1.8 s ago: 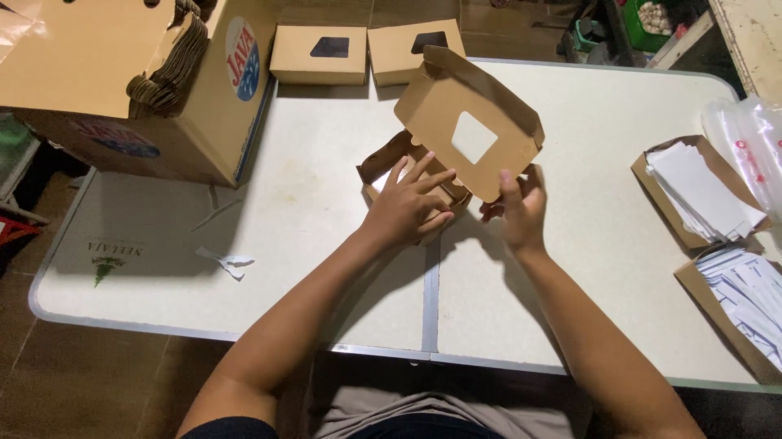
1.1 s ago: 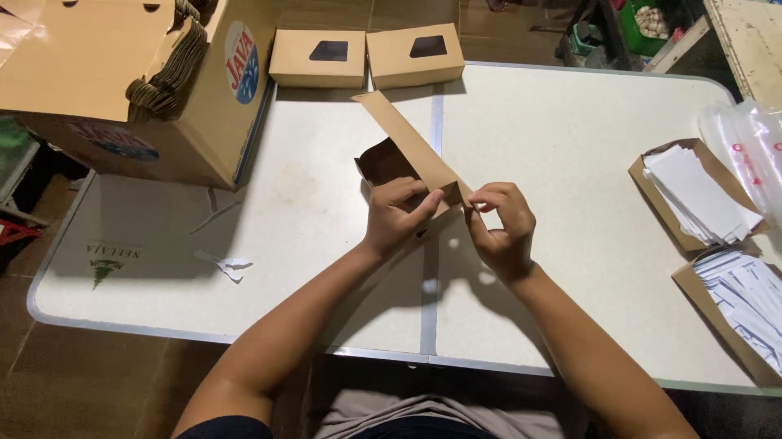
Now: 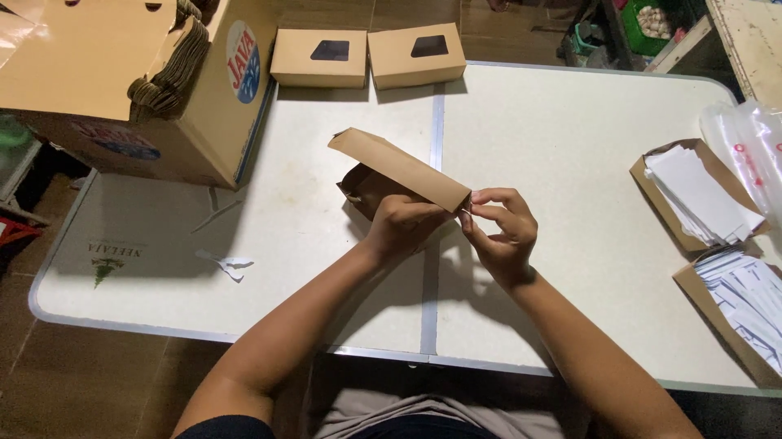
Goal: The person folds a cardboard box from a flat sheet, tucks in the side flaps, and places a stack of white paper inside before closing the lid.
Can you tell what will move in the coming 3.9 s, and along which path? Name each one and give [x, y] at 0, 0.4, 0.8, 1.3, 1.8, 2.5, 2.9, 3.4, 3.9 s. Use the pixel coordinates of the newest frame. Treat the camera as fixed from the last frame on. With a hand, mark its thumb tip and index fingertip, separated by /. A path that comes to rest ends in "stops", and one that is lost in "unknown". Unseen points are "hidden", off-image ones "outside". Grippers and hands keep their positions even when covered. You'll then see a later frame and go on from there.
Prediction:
brown cardboard box with window lid: [397, 183] [397, 182] [395, 183] [407, 174] [461, 191] [488, 203] [498, 201] [505, 208] [511, 217]
left hand: [446, 210]/[452, 210] [449, 206]/[446, 209] [455, 213]/[456, 207] [449, 212]/[462, 194] [406, 166]/[402, 150] [434, 193]/[440, 184] [444, 200]/[447, 193] [450, 208]/[448, 198] [451, 207]/[449, 201]
right hand: [460, 212]/[468, 211] [460, 217]/[464, 206] [456, 216]/[475, 199] [471, 199]/[479, 180] [541, 181]/[543, 155] [454, 232]/[472, 207] [472, 199]/[480, 207] [462, 206]/[462, 214] [460, 208]/[458, 207]

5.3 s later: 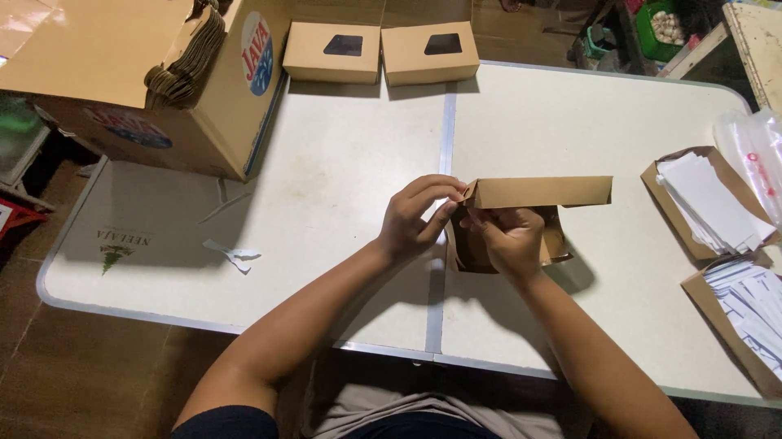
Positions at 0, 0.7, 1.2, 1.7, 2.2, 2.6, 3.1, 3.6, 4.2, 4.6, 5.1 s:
brown cardboard box with window lid: [523, 219] [522, 223] [513, 212] [511, 207] [484, 189] [478, 169] [475, 171] [471, 177] [467, 180] [469, 178] [471, 173]
white paper napkin: hidden hidden hidden hidden hidden hidden hidden hidden hidden [694, 179] [503, 171]
left hand: [456, 201]/[461, 200] [475, 224]/[478, 202] [469, 226]/[468, 194] [458, 219]/[470, 187] [436, 175]/[410, 132] [427, 176]/[381, 125] [434, 183]/[419, 138] [433, 190]/[420, 155] [430, 189]/[417, 154] [432, 188]/[417, 154] [438, 189]/[423, 155]
right hand: [468, 207]/[466, 215] [465, 215]/[464, 235] [449, 233]/[454, 220] [461, 222]/[469, 227] [448, 234]/[468, 227] [439, 244]/[452, 215] [452, 216]/[452, 206] [536, 174]/[537, 156] [673, 212]/[688, 199] [706, 188]/[702, 185] [534, 196]/[531, 181]

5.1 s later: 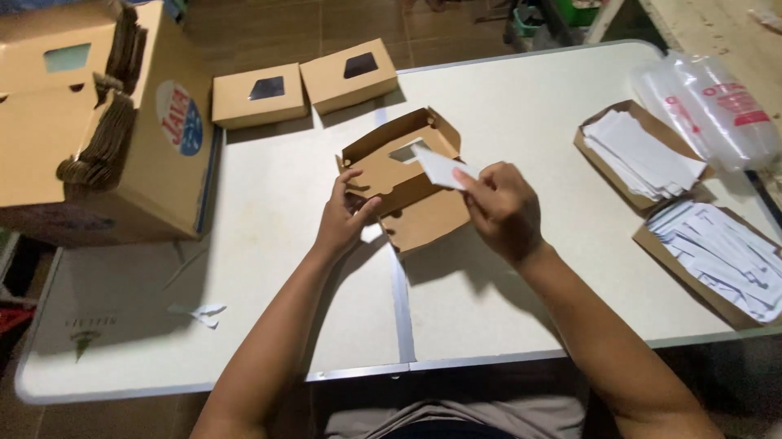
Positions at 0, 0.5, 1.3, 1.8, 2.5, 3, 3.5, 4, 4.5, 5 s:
brown cardboard box with window lid: [409, 179] [414, 179] [414, 179] [411, 177] [407, 179] [410, 180] [383, 163] [385, 158] [398, 183] [396, 179]
white paper napkin: [445, 168] [414, 229] [416, 225] [416, 225] [416, 225] [416, 225] [408, 199] [399, 199] [400, 206] hidden
slim white paper packet: hidden hidden hidden [722, 242] [424, 226] [399, 226] [393, 203] [389, 206] hidden hidden
left hand: [381, 201]/[361, 172] [381, 200]/[363, 170] [377, 200]/[361, 171] [374, 200]/[360, 173] [382, 203]/[364, 175] [381, 202]/[363, 172] [356, 185]/[319, 150] [341, 183]/[334, 158] [342, 184]/[347, 166] [358, 186]/[334, 153]
right hand: [465, 188]/[458, 175] [414, 245]/[423, 229] [707, 242]/[722, 234] [717, 230]/[721, 234] [437, 208]/[438, 210] [414, 232]/[415, 230] [447, 175]/[447, 157] [455, 201]/[461, 139] [452, 206]/[454, 141] [447, 205]/[441, 164]

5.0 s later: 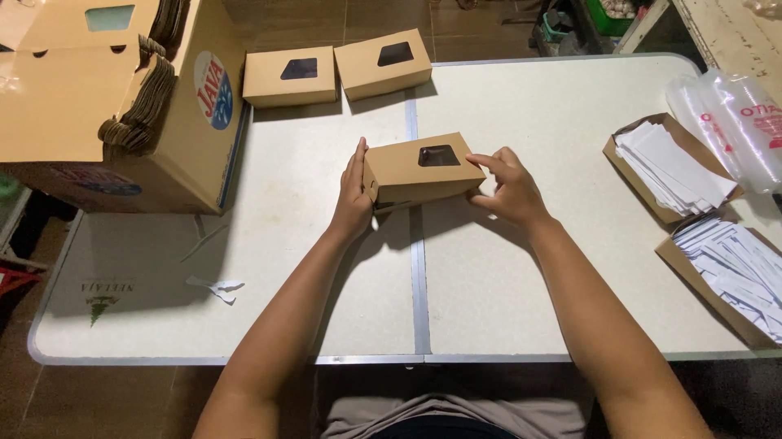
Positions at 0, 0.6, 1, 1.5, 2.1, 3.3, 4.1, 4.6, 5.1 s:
brown cardboard box with window lid: [423, 171] [442, 160] [446, 158] [445, 164] [450, 163] [455, 165] [442, 180] [433, 183] [426, 189]
left hand: [386, 173]/[363, 139] [406, 202]/[386, 147] [405, 190]/[404, 182] [406, 196]/[403, 190] [406, 198]/[399, 193] [411, 203]/[397, 195] [419, 232]/[401, 160] [395, 193]/[363, 137] [379, 180]/[379, 169]
right hand: [470, 201]/[468, 159] [453, 195]/[440, 161] [456, 196]/[443, 155] [451, 203]/[436, 168] [437, 207]/[433, 173] [428, 204]/[420, 178] [463, 175]/[483, 140] [499, 163]/[479, 139] [468, 181]/[462, 150]

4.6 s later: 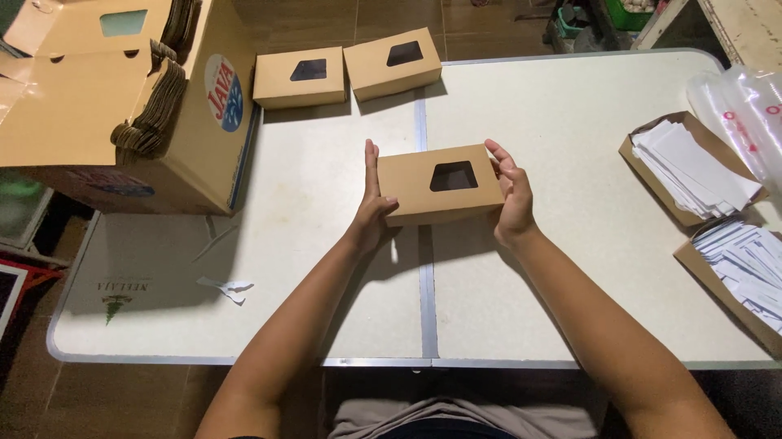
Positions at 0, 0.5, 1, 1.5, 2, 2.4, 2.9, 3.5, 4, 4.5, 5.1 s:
brown cardboard box with window lid: [439, 184] [432, 190] [435, 207] [445, 201] [443, 198] [451, 193] [447, 191] [446, 204] stops
left hand: [400, 195]/[368, 138] [385, 181]/[385, 170] [404, 189]/[405, 174] [423, 241]/[445, 199] [431, 237]/[410, 154] [426, 236]/[413, 160] [414, 228]/[413, 159] [408, 207]/[398, 194] [427, 209]/[413, 182] [427, 211]/[413, 190] [429, 206]/[408, 199]
right hand: [506, 165]/[486, 140] [474, 183]/[469, 151] [435, 248]/[431, 177] [447, 241]/[438, 179] [446, 236]/[440, 177] [468, 235]/[454, 165] [460, 234]/[445, 163] [449, 200]/[469, 148] [438, 208]/[459, 167] [440, 206]/[475, 190] [449, 199]/[491, 203]

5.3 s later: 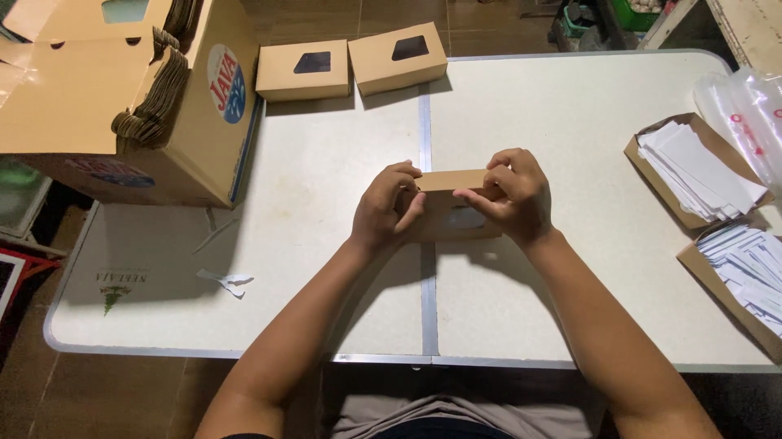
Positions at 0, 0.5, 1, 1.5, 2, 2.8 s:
brown cardboard box with window lid: [452, 204] [442, 201] [486, 158] [547, 65] [494, 45] [484, 51]
left hand: [426, 195]/[414, 191] [395, 193]/[414, 166] [406, 187]/[410, 158] [404, 211]/[411, 208] [410, 212]/[413, 216] [412, 213]/[411, 214]
right hand: [456, 190]/[494, 198] [450, 244]/[439, 174] [510, 208]/[501, 145] [557, 93]/[555, 47] [501, 72]/[493, 39] [446, 156]/[443, 125]

